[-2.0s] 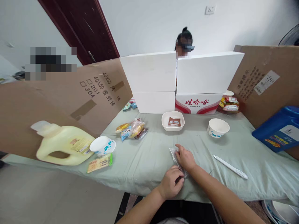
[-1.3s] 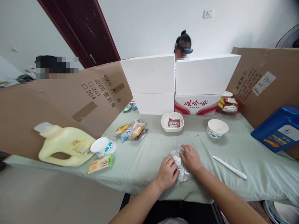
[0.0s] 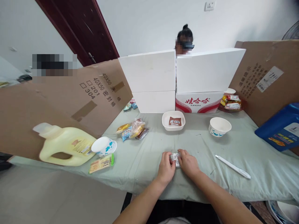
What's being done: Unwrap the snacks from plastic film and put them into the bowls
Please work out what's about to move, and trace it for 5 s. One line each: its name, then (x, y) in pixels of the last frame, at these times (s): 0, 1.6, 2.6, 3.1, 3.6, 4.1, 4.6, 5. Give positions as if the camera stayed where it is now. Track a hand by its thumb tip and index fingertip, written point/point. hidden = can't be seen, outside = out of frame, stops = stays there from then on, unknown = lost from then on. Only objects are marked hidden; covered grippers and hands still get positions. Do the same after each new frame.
clear plastic film: (137, 128) (137, 128) (186, 160) (179, 162) (188, 170) (169, 165) (176, 176) (181, 174)
golden yellow snack packet: (137, 129) (137, 129) (186, 160) (179, 161) (184, 166) (181, 164) (183, 170) (183, 162)
white utility knife: (233, 167) (233, 167) (232, 165) (192, 171) (228, 172) stops
left hand: (172, 161)/(173, 155) (170, 163)/(171, 161) (183, 161)/(188, 160) (184, 174)/(190, 168) (179, 169)/(179, 164) (151, 163)/(150, 160) (177, 178)/(181, 177) (177, 168)/(180, 160)

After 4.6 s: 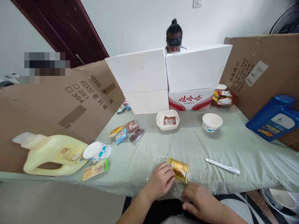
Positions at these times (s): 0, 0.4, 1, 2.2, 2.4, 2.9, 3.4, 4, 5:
clear plastic film: (172, 175) (177, 173) (173, 172) (173, 168) (173, 169) (176, 169) (171, 170) (177, 166) (175, 165)
golden yellow snack packet: (179, 169) (179, 160) (160, 118) (162, 121) stops
left hand: (173, 177)/(177, 176) (173, 167)/(175, 159) (165, 131)/(163, 129) (155, 159)/(156, 155) (155, 159)/(156, 153) (180, 175)/(181, 160) (147, 167)/(145, 155) (151, 171)/(154, 170) (171, 176)/(167, 158)
right hand: (184, 202)/(184, 201) (195, 167)/(192, 165) (189, 171)/(186, 169) (192, 155)/(190, 151) (191, 156)/(190, 152) (192, 157)/(190, 152) (191, 177)/(190, 159) (202, 176)/(197, 175) (182, 182)/(180, 162)

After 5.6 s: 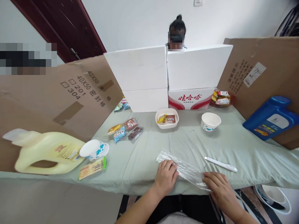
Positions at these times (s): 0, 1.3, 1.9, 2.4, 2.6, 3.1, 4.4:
clear plastic film: (184, 170) (176, 167) (178, 167) (177, 164) (178, 165) (175, 166) (176, 160)
left hand: (178, 173)/(179, 169) (168, 169)/(170, 164) (172, 167)/(173, 162) (169, 158)/(170, 149) (173, 164)/(176, 159) (176, 175)/(176, 164) (172, 169)/(174, 159)
right hand: (211, 186)/(202, 180) (172, 154)/(172, 156) (190, 168)/(182, 156) (188, 186)/(177, 179) (187, 184)/(179, 177) (178, 161)/(174, 161) (183, 172)/(180, 162)

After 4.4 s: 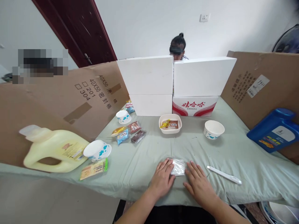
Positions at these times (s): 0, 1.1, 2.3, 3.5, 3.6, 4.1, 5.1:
white utility knife: (224, 175) (224, 175) (216, 173) (227, 178) stops
clear plastic film: (138, 137) (138, 137) (182, 164) (182, 165) (179, 164) stops
dark brown snack packets: (138, 137) (138, 137) (182, 164) (182, 166) (178, 166) stops
left hand: (173, 177)/(176, 166) (172, 181)/(174, 174) (175, 161)/(176, 158) (178, 164)/(180, 160) (168, 160)/(169, 160) (169, 179)/(174, 181) (167, 164)/(170, 165)
right hand: (184, 181)/(182, 169) (207, 118)/(208, 118) (215, 173)/(207, 167) (185, 169)/(183, 158) (195, 163)/(192, 163) (189, 178)/(186, 178) (192, 167)/(188, 163)

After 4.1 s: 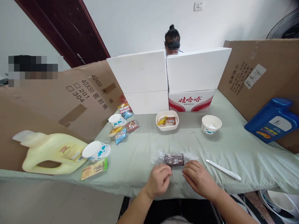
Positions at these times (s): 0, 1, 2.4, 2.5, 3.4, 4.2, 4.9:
clear plastic film: (175, 160) (176, 158) (172, 160) (172, 159) (172, 169) (177, 170) (181, 166)
dark brown snack packets: (174, 160) (175, 161) (172, 126) (173, 122) (169, 119) stops
left hand: (166, 174)/(172, 176) (164, 160)/(168, 161) (173, 130)/(172, 125) (173, 126)/(173, 120) (175, 141)/(177, 139) (164, 203)/(168, 177) (157, 181)/(158, 182)
right hand: (186, 173)/(183, 172) (189, 162)/(185, 158) (192, 162)/(189, 157) (192, 162)/(189, 157) (192, 162)/(189, 156) (200, 182)/(195, 177) (208, 181)/(208, 184)

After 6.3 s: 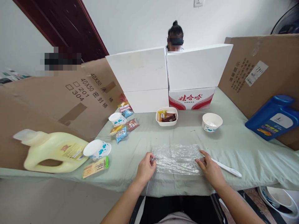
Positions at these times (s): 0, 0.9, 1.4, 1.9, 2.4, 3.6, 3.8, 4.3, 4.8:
clear plastic film: (177, 160) (175, 157) (178, 155) (176, 158) (177, 165) (178, 161) (182, 166) (186, 166) (184, 160)
left hand: (153, 161)/(154, 157) (154, 153)/(153, 145) (167, 154)/(169, 151) (165, 171)/(163, 153) (152, 177)/(155, 178) (174, 169)/(171, 153) (165, 166)/(164, 154) (183, 182)/(189, 175) (184, 185)/(188, 175)
right hand: (198, 159)/(199, 151) (196, 148)/(195, 147) (189, 151)/(189, 145) (189, 170)/(190, 151) (201, 179)/(196, 179) (186, 179)/(185, 159) (204, 185)/(199, 172) (202, 180)/(196, 179) (179, 146)/(179, 149)

